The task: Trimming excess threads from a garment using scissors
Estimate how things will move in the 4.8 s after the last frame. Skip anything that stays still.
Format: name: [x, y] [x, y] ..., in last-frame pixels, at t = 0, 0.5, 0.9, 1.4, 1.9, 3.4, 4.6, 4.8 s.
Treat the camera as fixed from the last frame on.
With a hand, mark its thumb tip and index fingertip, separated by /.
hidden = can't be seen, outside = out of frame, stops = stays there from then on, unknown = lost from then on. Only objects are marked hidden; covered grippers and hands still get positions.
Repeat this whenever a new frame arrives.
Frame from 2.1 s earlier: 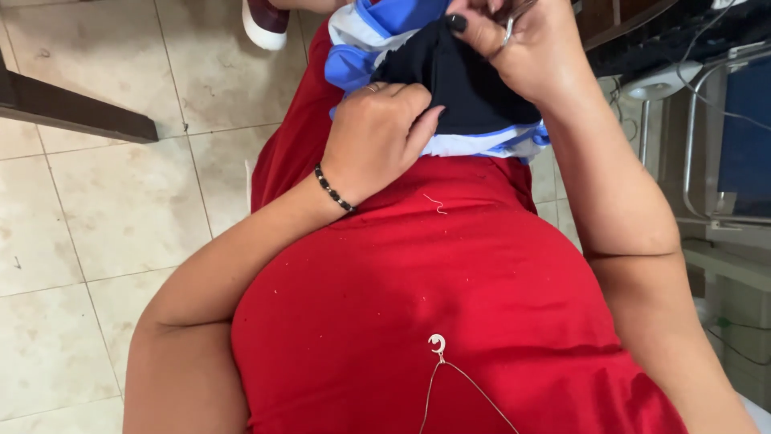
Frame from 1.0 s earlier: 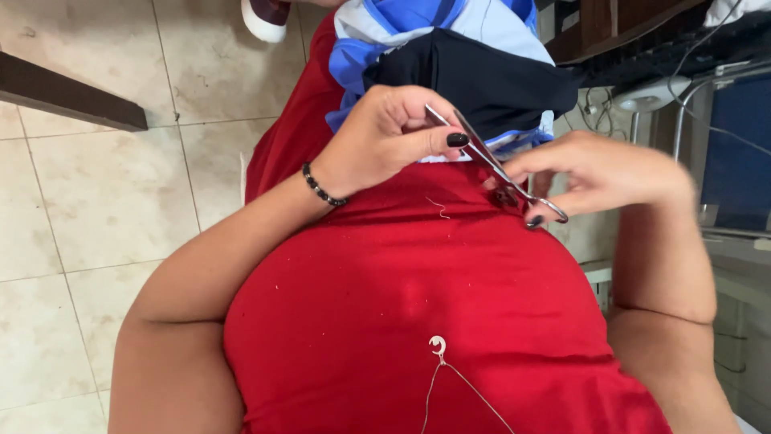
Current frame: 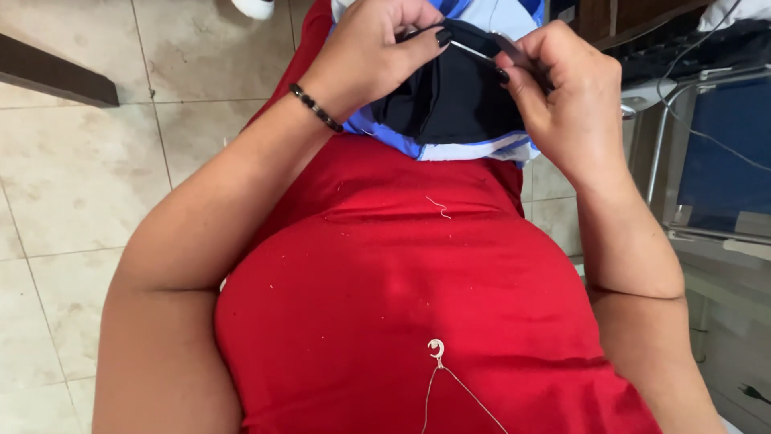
metal scissors: [520, 63] [518, 59] [518, 58] [527, 44] [527, 69] [536, 71] [513, 92] [511, 91]
left hand: [447, 33]/[445, 51] [445, 33]/[447, 45] [448, 33]/[449, 46] [443, 52]/[439, 60] [447, 53]/[427, 58] [430, 57]/[424, 54] [430, 91]/[423, 105] [428, 92]/[421, 105]
right hand: [507, 61]/[522, 70] [512, 61]/[521, 67] [505, 59]/[519, 67] [513, 42]/[523, 39] [517, 65]/[522, 65] [519, 62]/[540, 68] [497, 94]/[509, 92] [491, 93]/[507, 89]

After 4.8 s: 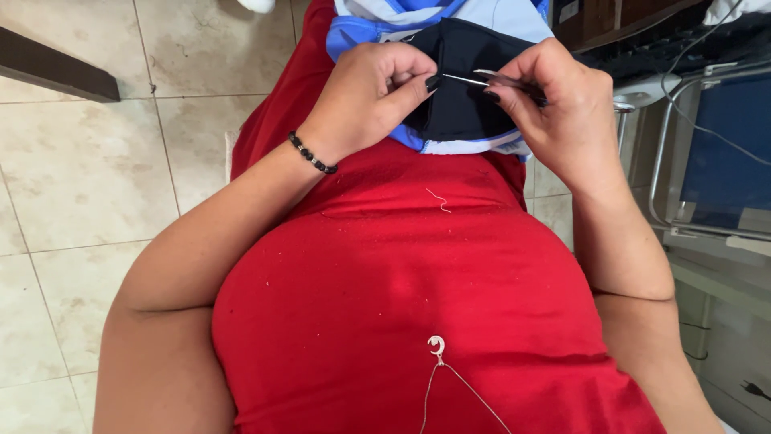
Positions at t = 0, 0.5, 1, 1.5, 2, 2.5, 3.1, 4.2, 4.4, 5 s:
black, blue and white garment: [455, 63] [456, 67] [455, 64] [457, 63] [459, 65] [456, 63] [461, 75] [460, 82] [461, 79] [459, 75]
metal scissors: [513, 84] [521, 71] [522, 103] [514, 107] [508, 104] [518, 176] [517, 134] [500, 148] [603, 116] [490, 142]
left hand: [430, 85]/[422, 98] [430, 83]/[420, 99] [428, 95]/[428, 107] [427, 100]/[429, 110] [428, 102]/[426, 110] [416, 101]/[417, 106] [431, 124]/[425, 126] [434, 114]/[428, 123] [433, 110]/[426, 122] [428, 141]/[417, 119]
right hand: [494, 86]/[509, 82] [504, 65]/[521, 68] [504, 102]/[516, 100] [492, 107]/[504, 105] [484, 103]/[496, 102] [523, 170]/[515, 176] [492, 135]/[503, 130] [488, 139]/[495, 141] [608, 113]/[642, 113] [455, 141]/[461, 133]

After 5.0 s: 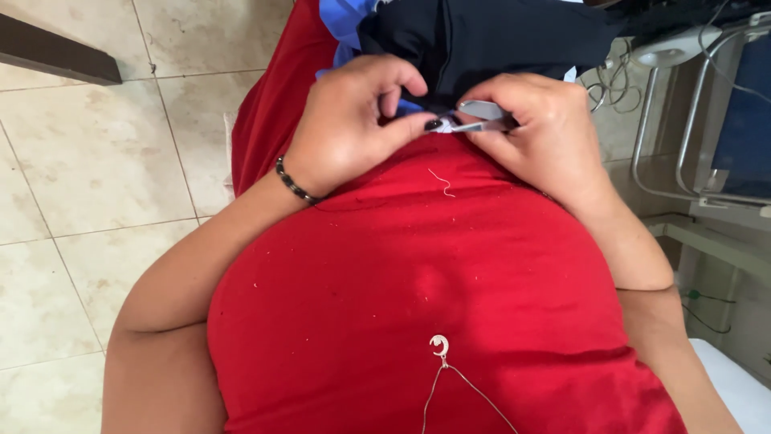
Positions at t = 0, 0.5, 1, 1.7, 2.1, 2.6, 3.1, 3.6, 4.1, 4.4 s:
black, blue and white garment: [464, 43] [473, 41] [473, 44] [468, 41] [469, 41] [467, 46] [466, 37] [457, 48] [486, 45] [472, 44]
metal scissors: [499, 118] [546, 146] [510, 120] [526, 110] [526, 112] [519, 134] [485, 102] [589, 87] [633, 178] [601, 92]
left hand: [430, 120]/[418, 96] [457, 109]/[457, 114] [416, 90]/[421, 100] [422, 68]/[434, 90] [420, 73]/[435, 96] [410, 80]/[418, 86] [382, 89]/[395, 92] [357, 78]/[363, 80] [449, 120]/[459, 64] [414, 102]/[430, 76]
right hand: [460, 118]/[467, 109] [501, 157]/[499, 156] [499, 136]/[508, 111] [457, 116]/[490, 109] [452, 120]/[487, 113] [531, 151]/[503, 135] [497, 107]/[480, 111] [589, 79]/[609, 62] [551, 186]/[543, 175] [616, 176]/[572, 122]

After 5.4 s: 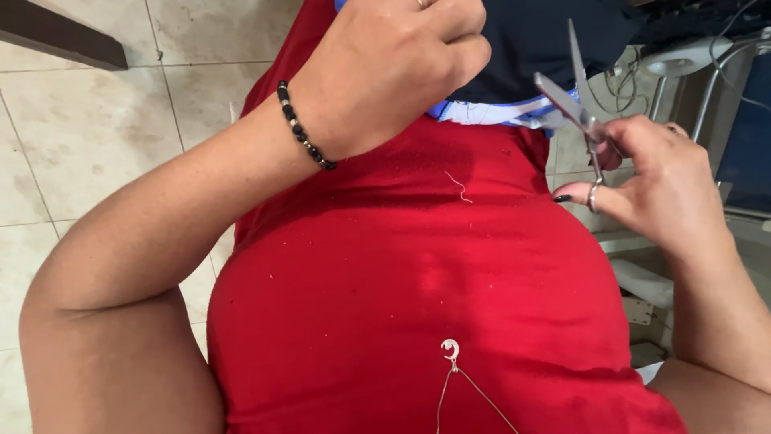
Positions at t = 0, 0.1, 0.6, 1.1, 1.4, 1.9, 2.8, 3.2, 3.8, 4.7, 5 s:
black, blue and white garment: [500, 58] [502, 52] [512, 50] [477, 46] [477, 46] [518, 49] [499, 36] [484, 43] [494, 48] [523, 42] [525, 37]
metal scissors: [585, 121] [559, 125] [533, 123] [594, 108] [603, 108] [528, 128] [598, 43] [505, 47] [566, 49] [519, 103] [521, 102]
left hand: [421, 35]/[429, 68] [425, 33]/[433, 68] [444, 31]/[441, 76] [432, 41]/[443, 42] [469, 72]/[444, 108] [486, 45]/[468, 65] [470, 94]/[458, 18] [444, 87]/[468, 56] [444, 87]/[491, 40] [478, 27]/[471, 43] [480, 19]/[471, 39]
right hand: [562, 199]/[602, 150] [551, 198]/[595, 156] [532, 168]/[570, 130] [576, 183]/[622, 122] [580, 178]/[631, 127] [539, 182]/[570, 135] [516, 96]/[554, 90] [456, 81]/[501, 72] [498, 70]/[547, 64] [514, 156]/[563, 122] [518, 149]/[564, 121]

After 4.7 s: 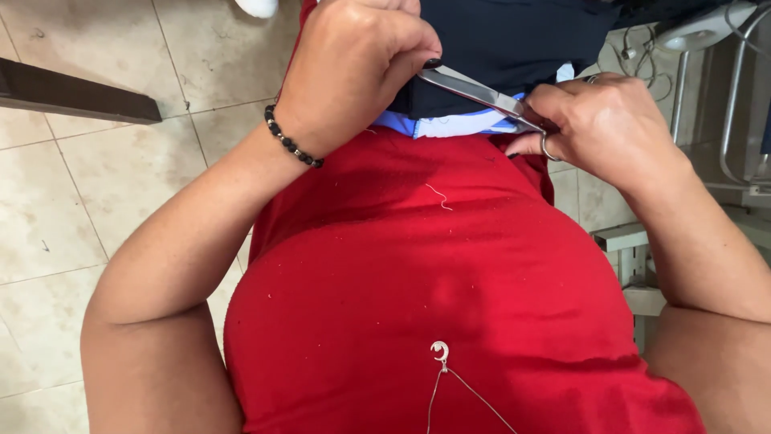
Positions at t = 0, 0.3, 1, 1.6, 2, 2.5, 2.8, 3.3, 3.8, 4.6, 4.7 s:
black, blue and white garment: [476, 51] [476, 46] [449, 47] [441, 62] [445, 58] [456, 56] [457, 52] [486, 18] [466, 78] [461, 83] [457, 81]
metal scissors: [504, 104] [506, 102] [500, 1] [491, 19] [520, 18] [541, 11] [564, 0] [473, 44] [593, 49] [581, 39] [578, 34]
left hand: [434, 43]/[430, 58] [434, 36]/[429, 55] [429, 50]/[421, 9] [428, 79]/[397, 53] [429, 78]/[424, 60] [431, 52]/[424, 40] [435, 81]/[431, 103] [461, 42]/[463, 27] [453, 106]/[437, 93] [438, 100]/[415, 98] [426, 101]/[419, 78]
right hand: [506, 156]/[550, 116] [509, 149]/[552, 115] [472, 45]/[500, 32] [458, 54]/[490, 46] [468, 55]/[510, 39] [472, 39]/[528, 19] outside [443, 97]/[483, 61] [531, 91]/[556, 68] [499, 73]/[543, 58] [497, 76]/[540, 58]

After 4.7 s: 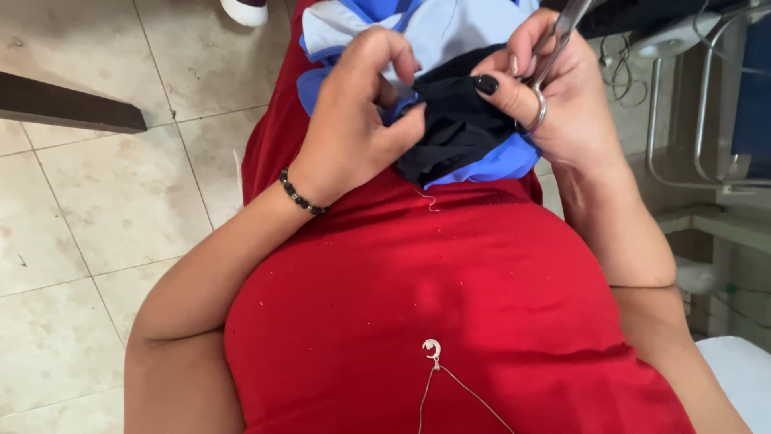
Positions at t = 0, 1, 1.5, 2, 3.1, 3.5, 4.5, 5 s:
black, blue and white garment: [443, 87] [445, 83] [447, 80] [458, 79] [450, 62] [454, 72] [485, 60] [457, 42]
metal scissors: [557, 42] [525, 67] [753, 45] [627, 35] [500, 81] [704, 7] outside hidden
left hand: [414, 107]/[407, 84] [435, 113]/[449, 95] [427, 102]/[422, 56] [431, 27]/[436, 42] outside/[433, 11] [384, 64]/[347, 96] outside outside
right hand: [482, 82]/[522, 64] [482, 93]/[511, 88] [723, 16]/[729, 20] [533, 100]/[560, 88] [530, 145]/[569, 99] [620, 82]/[633, 42] [665, 19]/outside unknown

